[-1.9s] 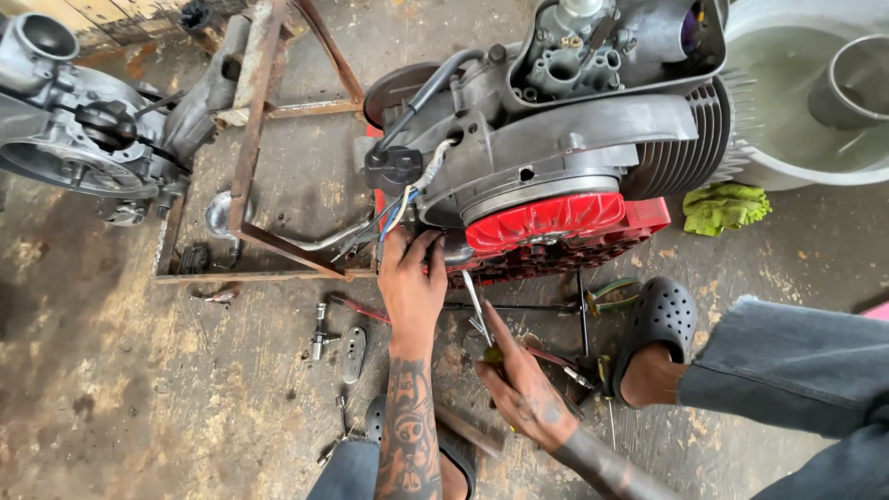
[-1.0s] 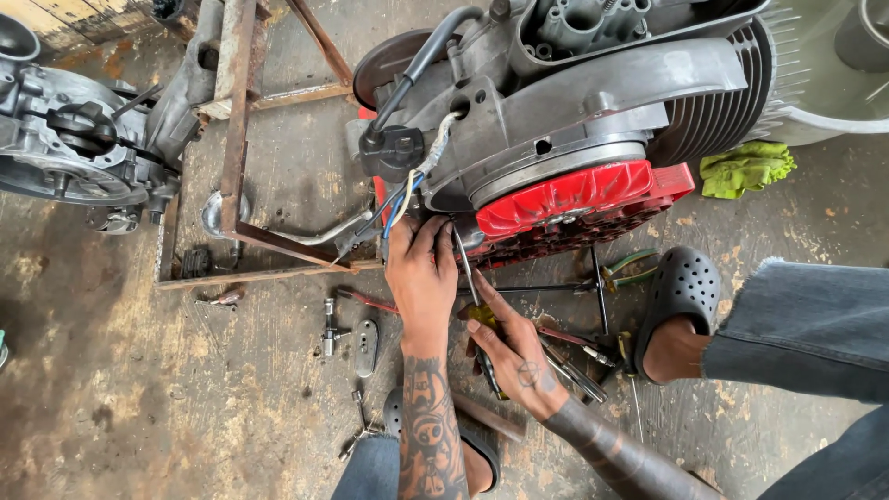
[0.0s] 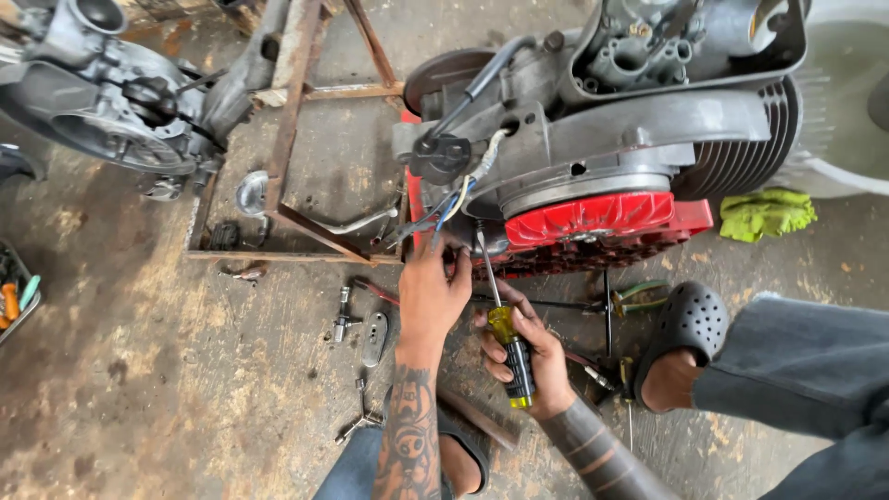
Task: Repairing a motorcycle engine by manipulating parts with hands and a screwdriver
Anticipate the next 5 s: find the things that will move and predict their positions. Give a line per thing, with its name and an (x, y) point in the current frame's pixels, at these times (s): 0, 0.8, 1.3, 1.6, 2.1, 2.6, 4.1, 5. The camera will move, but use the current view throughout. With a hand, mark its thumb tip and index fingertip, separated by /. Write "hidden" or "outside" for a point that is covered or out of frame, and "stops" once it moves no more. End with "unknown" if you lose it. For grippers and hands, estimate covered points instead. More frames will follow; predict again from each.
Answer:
yellow and black handled screwdriver: (501, 319) (490, 317) (495, 315) (495, 314) (482, 318) (483, 319) (492, 310) (499, 312)
left hand: (462, 257)/(458, 249) (488, 267)/(484, 263) (487, 268)/(487, 259) (490, 267)/(494, 261) (492, 271)/(489, 260) (492, 278)/(489, 264) (501, 278)/(495, 264) (497, 292)/(503, 284)
right hand: (518, 315)/(499, 283) (505, 310)/(489, 306) (509, 308)/(503, 302) (513, 309)/(501, 308) (481, 347)/(499, 309) (485, 345)/(499, 310) (497, 333)/(502, 325) (509, 340)/(513, 332)

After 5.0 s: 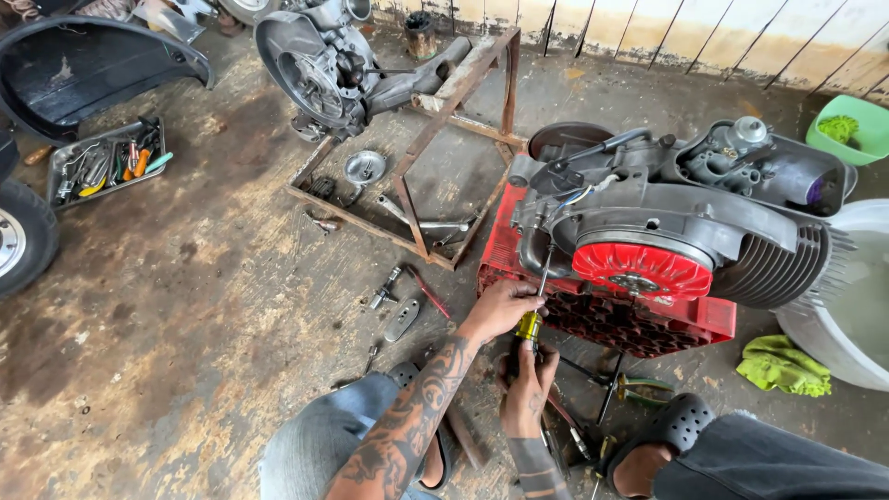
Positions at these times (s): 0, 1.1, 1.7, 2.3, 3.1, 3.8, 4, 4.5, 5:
right hand: (528, 346)/(532, 343) (537, 346)/(515, 336) (542, 345)/(516, 341) (543, 345)/(532, 345) (560, 344)/(529, 342) (547, 350)/(524, 342) (553, 346)/(520, 339) (559, 346)/(527, 344) (545, 351)/(531, 346)

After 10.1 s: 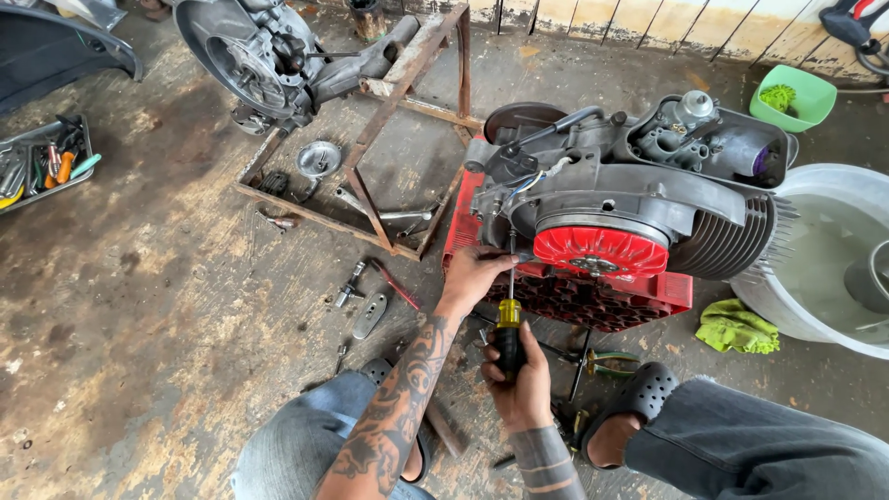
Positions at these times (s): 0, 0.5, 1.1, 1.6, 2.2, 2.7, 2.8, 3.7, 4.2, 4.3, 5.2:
left hand: (512, 262)/(510, 259) (511, 261)/(508, 260) (506, 260)/(510, 263) (523, 302)/(517, 298) (529, 301)/(506, 286) (527, 305)/(519, 290) (529, 305)/(523, 282) (519, 299)/(518, 298) (524, 288)/(509, 292) (524, 293)/(515, 301) (528, 299)/(517, 286)
right hand: (527, 326)/(503, 323) (512, 332)/(513, 334) (516, 329)/(515, 332) (525, 321)/(504, 321) (517, 329)/(500, 322) (520, 327)/(517, 323) (520, 329)/(514, 326) (525, 319)/(494, 320) (528, 314)/(499, 316) (530, 313)/(511, 315) (543, 309)/(514, 319)

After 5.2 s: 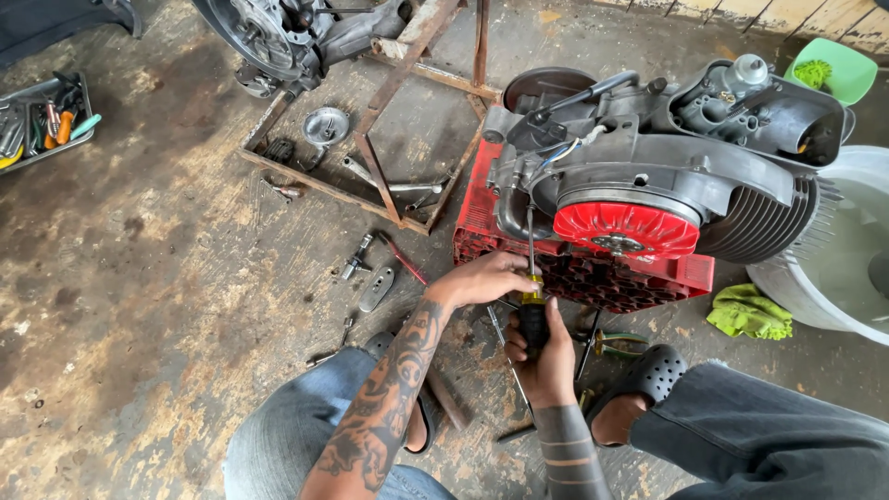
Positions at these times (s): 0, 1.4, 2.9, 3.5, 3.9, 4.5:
left hand: (546, 287)/(532, 271) (515, 236)/(501, 185) stops
right hand: (560, 297)/(528, 306) (521, 321)/(536, 295) (543, 313)/(522, 308) (510, 306)/(533, 289) (513, 302)/(532, 274) (515, 298)/(532, 271)

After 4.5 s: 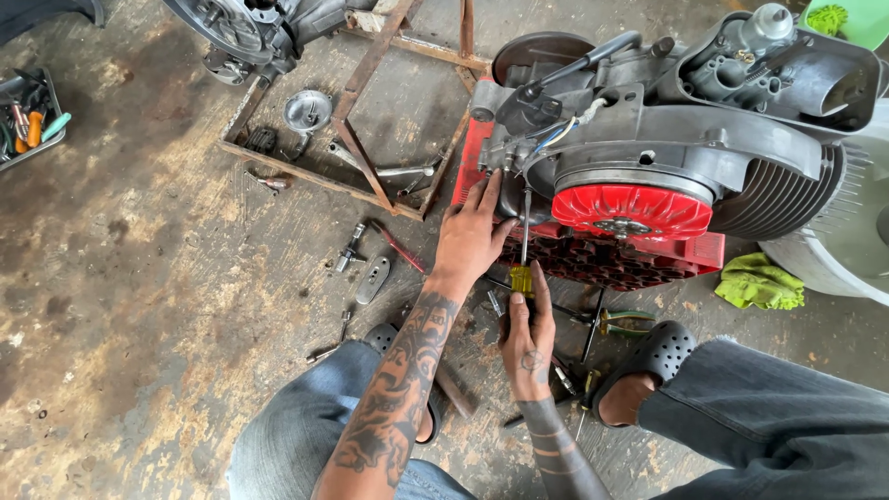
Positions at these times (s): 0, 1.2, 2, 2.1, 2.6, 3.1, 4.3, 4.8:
right hand: (519, 294)/(534, 263) (539, 295)/(544, 264) (519, 304)/(536, 289) (522, 297)/(538, 290) (530, 295)/(541, 286) (529, 294)/(539, 287) (542, 293)/(539, 292) (553, 287)/(541, 290)

